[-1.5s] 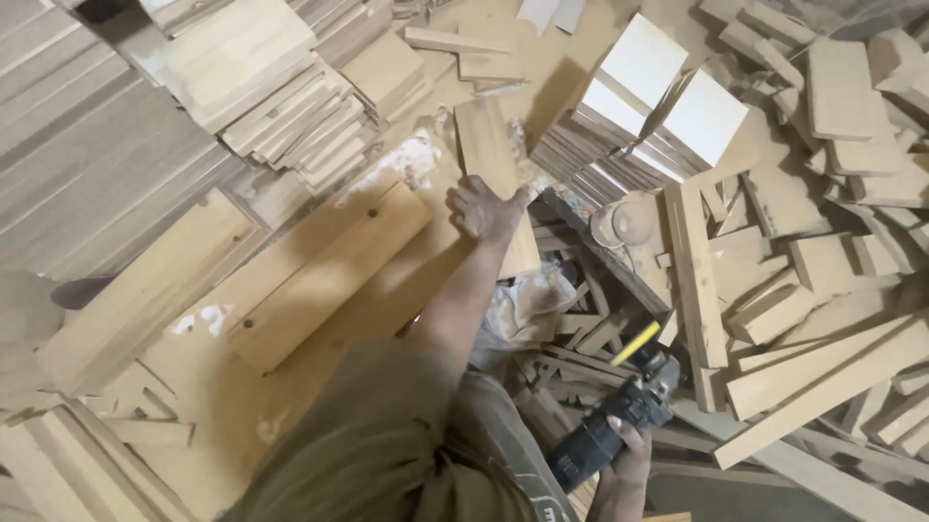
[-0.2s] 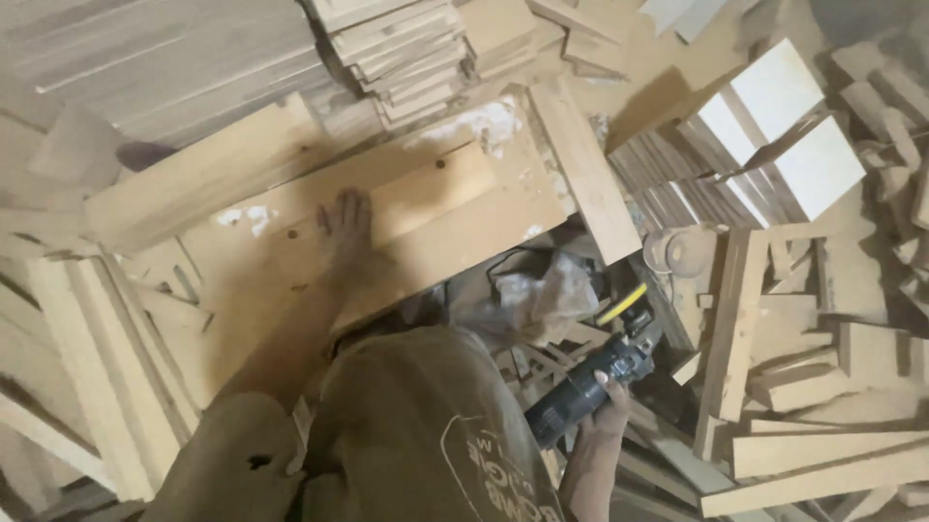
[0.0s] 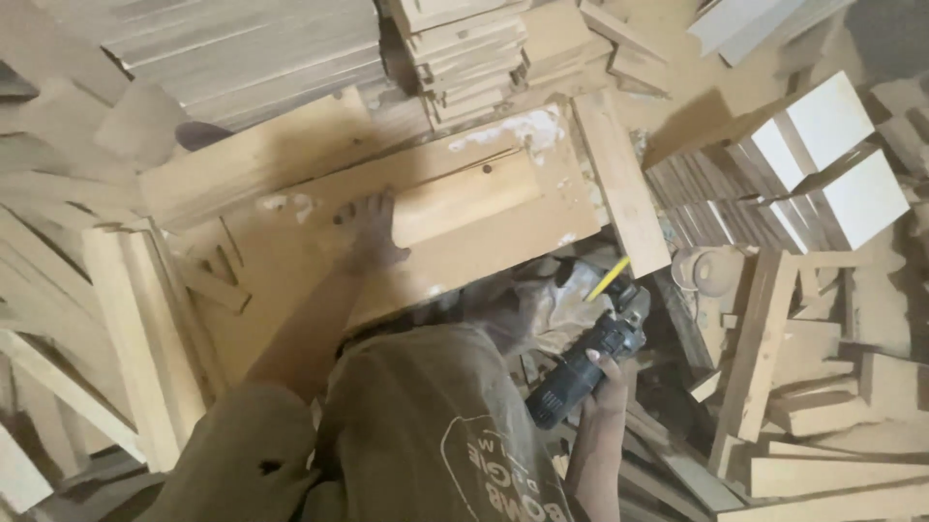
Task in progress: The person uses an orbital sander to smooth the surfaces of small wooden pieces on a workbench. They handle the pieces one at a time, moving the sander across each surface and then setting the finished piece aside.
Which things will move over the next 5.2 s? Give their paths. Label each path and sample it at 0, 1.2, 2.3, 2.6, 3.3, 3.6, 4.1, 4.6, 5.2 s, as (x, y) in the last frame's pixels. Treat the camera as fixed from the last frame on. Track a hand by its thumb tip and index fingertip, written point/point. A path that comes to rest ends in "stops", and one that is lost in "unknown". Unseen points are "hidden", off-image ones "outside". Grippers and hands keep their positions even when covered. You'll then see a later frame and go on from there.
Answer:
black sander with yellow disc: (592, 352) (436, 227) (546, 215) (559, 213) (588, 234) (567, 306) (578, 339) (561, 302) (547, 207)
light wooden plank with dark knots: (436, 212) (401, 204) (405, 201) (414, 201) (427, 204) (425, 204) (469, 186) (422, 208) (410, 198)
left hand: (408, 255)/(389, 196) (366, 212)/(361, 199) (366, 211)/(361, 200) (366, 214)/(358, 200) (364, 209)/(352, 194) (455, 218)/(434, 175) (480, 175)/(452, 182) (431, 246)/(429, 263) (391, 213)/(373, 189)
right hand: (590, 348)/(592, 334) (437, 264)/(462, 239) (531, 245)/(557, 235) (539, 238)/(570, 221) (567, 250)/(594, 233) (544, 304)/(552, 304) (568, 327)/(579, 327) (540, 308)/(556, 299) (514, 237)/(533, 224)

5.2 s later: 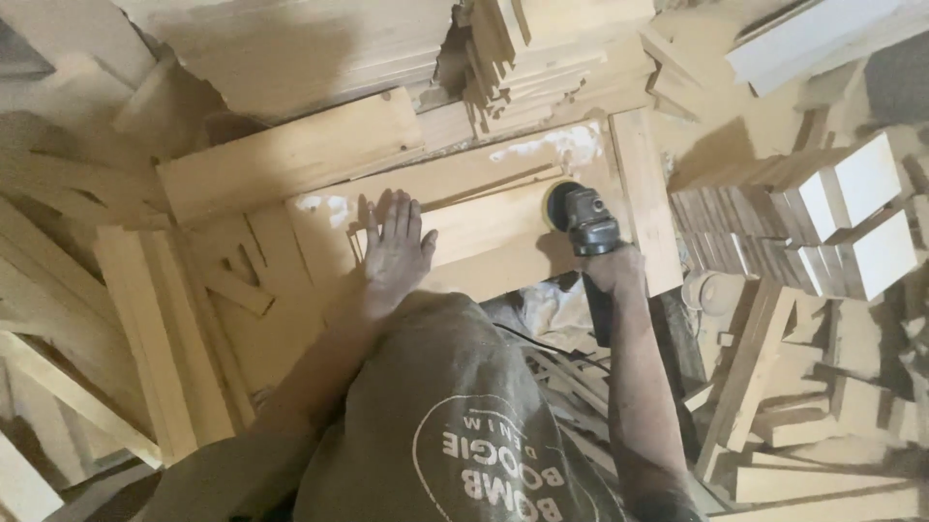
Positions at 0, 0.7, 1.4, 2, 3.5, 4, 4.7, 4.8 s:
black sander with yellow disc: (592, 238) (615, 246) (606, 247) (610, 261) (593, 275) (592, 234) (606, 224) (559, 243)
right hand: (558, 265)/(573, 251) (592, 270)/(617, 262) (553, 293)/(569, 276) (564, 304)/(579, 291) (569, 309)/(590, 295) (564, 269)/(577, 255) (594, 253)/(609, 248) (546, 275)/(569, 265)

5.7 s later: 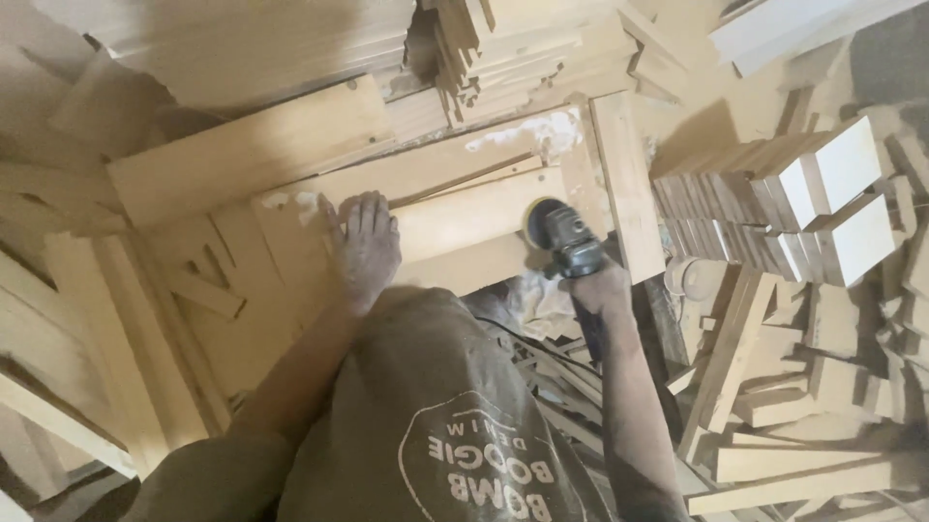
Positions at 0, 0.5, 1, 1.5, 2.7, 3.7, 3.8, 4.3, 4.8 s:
black sander with yellow disc: (573, 254) (506, 275) (576, 321) (576, 357) (573, 239) (556, 245) (510, 252) (571, 271) (616, 236)
light wooden plank with dark knots: (456, 222) (451, 215) (449, 212) (484, 194) (444, 225) (455, 220) stops
left hand: (398, 222)/(384, 197) (388, 218)/(377, 196) (467, 231)/(443, 185) (507, 224)/(488, 207) (406, 223)/(378, 195) stops
right hand: (525, 298)/(544, 275) (502, 312)/(523, 283) (572, 311)/(576, 304) (576, 351)/(583, 337) (557, 268)/(579, 255) (520, 286)/(544, 259) (499, 290)/(522, 261) (541, 296)/(572, 272) (597, 264)/(607, 252)

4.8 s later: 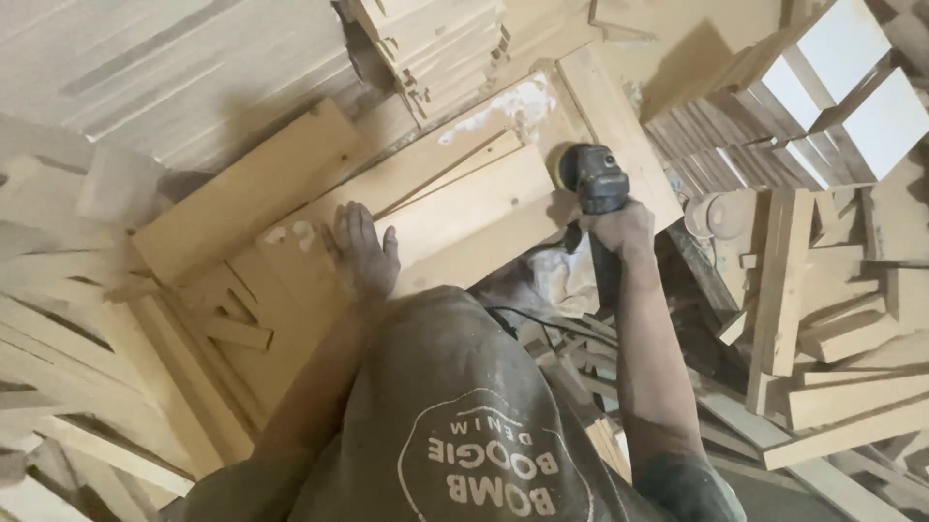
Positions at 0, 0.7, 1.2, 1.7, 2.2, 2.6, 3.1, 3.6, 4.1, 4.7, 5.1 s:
black sander with yellow disc: (601, 196) (635, 356) (620, 363) (533, 249) (528, 197) (448, 258) (462, 251) (521, 183) (572, 192) (472, 268) (597, 213)
light wooden plank with dark knots: (453, 215) (539, 197) (630, 147) stops
light wooden plank with small knots: (447, 177) (447, 177) (461, 222) (423, 228) (393, 227) (392, 221) (403, 220) (404, 216) (416, 213) (425, 206) (431, 211)
left hand: (395, 228)/(361, 208) (528, 211)/(575, 176) (525, 210)/(516, 173) (378, 235)/(354, 220) (370, 241)/(355, 223) (372, 238)/(354, 217) (375, 239)/(360, 220) (373, 239)/(359, 220) (372, 239)/(358, 221) (372, 235)/(354, 218) (371, 232)/(352, 213)
right hand: (587, 229)/(598, 214) (632, 354)/(640, 336) (609, 365)/(612, 350) (523, 288)/(543, 265) (537, 222)/(549, 208) (459, 292)/(470, 262) (473, 293)/(485, 262) (526, 209)/(535, 198) (552, 235)/(575, 212) (475, 287)/(487, 272) (567, 230)/(585, 224)

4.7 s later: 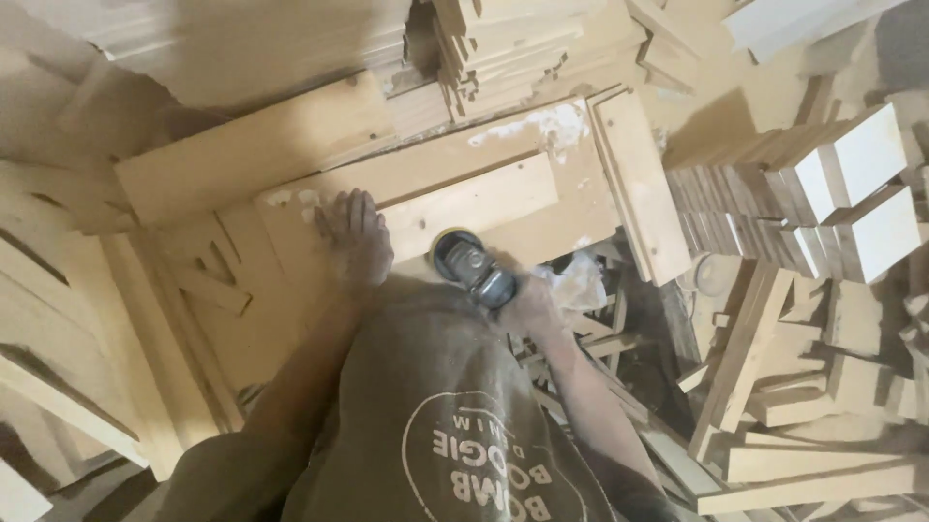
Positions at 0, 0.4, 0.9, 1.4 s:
black sander with yellow disc: (479, 276) (606, 246) (589, 334) (595, 347)
left hand: (381, 218)/(365, 195) (382, 215)/(365, 191) (474, 235)/(468, 183) (450, 218)/(438, 211)
right hand: (479, 296)/(493, 283) (574, 256)/(589, 254) (580, 328)/(589, 311) (599, 346)/(606, 323)

